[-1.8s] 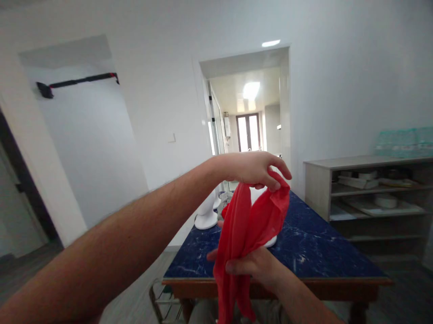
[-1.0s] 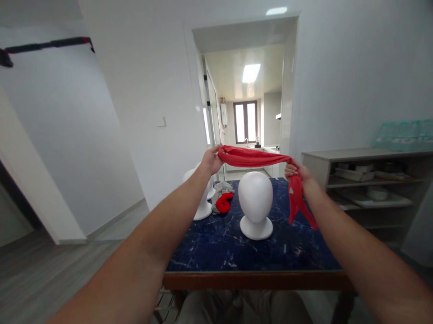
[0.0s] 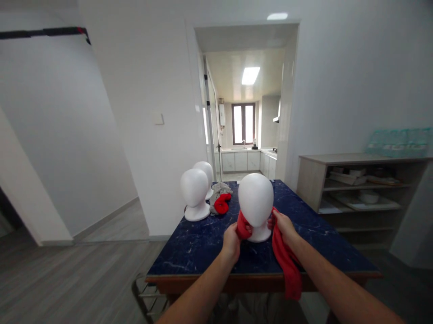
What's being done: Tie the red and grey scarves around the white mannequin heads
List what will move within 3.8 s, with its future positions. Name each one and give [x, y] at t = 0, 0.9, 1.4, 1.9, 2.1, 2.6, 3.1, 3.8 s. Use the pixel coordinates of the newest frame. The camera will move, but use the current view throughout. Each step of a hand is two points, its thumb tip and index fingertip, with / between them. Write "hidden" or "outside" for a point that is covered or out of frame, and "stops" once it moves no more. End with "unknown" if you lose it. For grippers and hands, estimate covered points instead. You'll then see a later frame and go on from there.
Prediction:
red scarf: [279, 245] [262, 238] [256, 248] [259, 251] [259, 251] [259, 247] [251, 233] [252, 233]
left hand: [239, 223]/[245, 222] [258, 237]/[255, 223] [257, 234]/[258, 227] unknown

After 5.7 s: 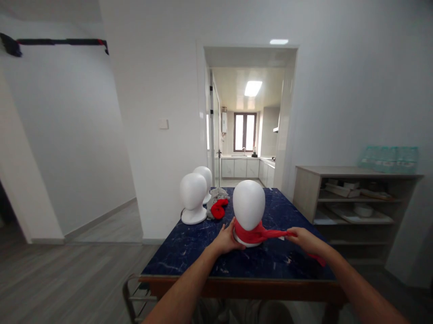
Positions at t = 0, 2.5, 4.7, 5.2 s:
red scarf: [257, 235] [276, 199] stops
white mannequin head: [248, 211] [273, 181] stops
white mannequin head: [194, 197] [194, 197] hidden [242, 196]
left hand: [245, 251]/[238, 217] [246, 247]/[244, 231] unknown
right hand: [283, 238]/[289, 243] [269, 193]/[283, 190] [216, 221]/[217, 214] [239, 220]/[241, 203]

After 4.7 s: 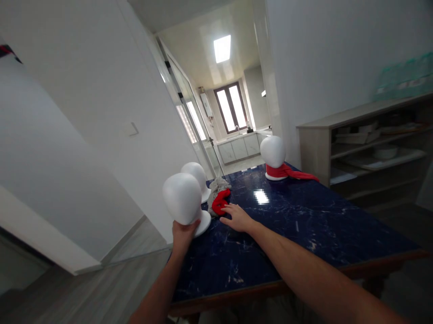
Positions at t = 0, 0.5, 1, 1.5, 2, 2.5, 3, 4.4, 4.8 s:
bright red scarf: [220, 203] [220, 203] [220, 203] [222, 203] [219, 197] [198, 184] [206, 164] [268, 180] [274, 221]
white mannequin head: hidden [234, 189] [245, 195] stops
right hand: [219, 220]/[219, 210] [243, 214]/[241, 192] [250, 217]/[249, 197] [259, 222]/[250, 200] [258, 223]/[250, 201] unknown

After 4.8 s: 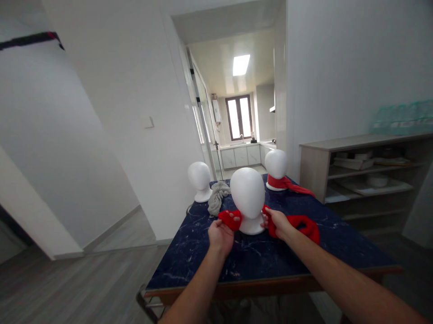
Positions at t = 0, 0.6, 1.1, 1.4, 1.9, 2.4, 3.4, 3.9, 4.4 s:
bright red scarf: [272, 225] [262, 223] [257, 224] [259, 227] [256, 232] [268, 230] [285, 224] [275, 221] [295, 198]
left hand: [224, 217]/[228, 211] [262, 231]/[263, 226] [263, 230]/[260, 221] [258, 228]/[254, 219] [253, 225]/[247, 219] [254, 223]/[247, 220] [243, 231]/[235, 208] [243, 232]/[238, 207] [243, 233]/[242, 208]
right hand: [262, 206]/[265, 212] [264, 217]/[266, 215] [252, 231]/[253, 222] [267, 226]/[266, 223] [262, 245]/[253, 223] [271, 241]/[268, 238] [335, 251]/[327, 247] [300, 216]/[291, 204] [244, 215]/[253, 200]

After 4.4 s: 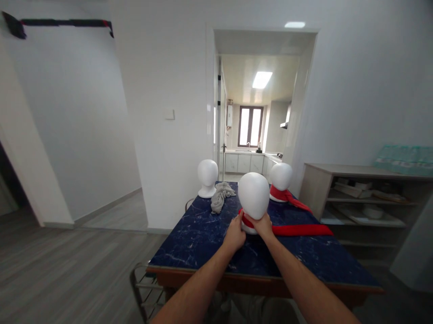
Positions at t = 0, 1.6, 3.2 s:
white mannequin head: [254, 201] [294, 193] [293, 193]
left hand: [241, 234]/[244, 210] [246, 233]/[247, 218] [211, 189]/[199, 183]
right hand: [246, 217]/[256, 206] [295, 219]/[306, 214] [248, 221]/[250, 218]

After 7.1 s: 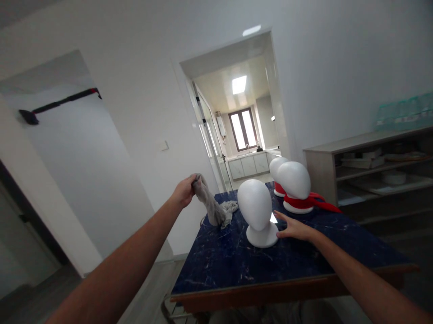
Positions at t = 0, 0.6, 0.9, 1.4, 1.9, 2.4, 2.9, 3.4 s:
grey scarf: [213, 207] [208, 216] [214, 246] [221, 237] [221, 228] [243, 210] [280, 189] [281, 180]
left hand: [197, 175]/[199, 179] [201, 197]/[207, 191] [209, 227]/[214, 223] [228, 261]/[231, 235] [224, 212]/[228, 209] [198, 186]/[198, 179] [208, 183]/[207, 186] [211, 160]/[208, 159]
right hand: [278, 235]/[273, 211] [253, 240]/[249, 233] [223, 262]/[220, 259] [216, 249]/[217, 247] [213, 262]/[214, 218] [271, 231]/[265, 229] [301, 195]/[298, 192] [302, 190]/[307, 191]

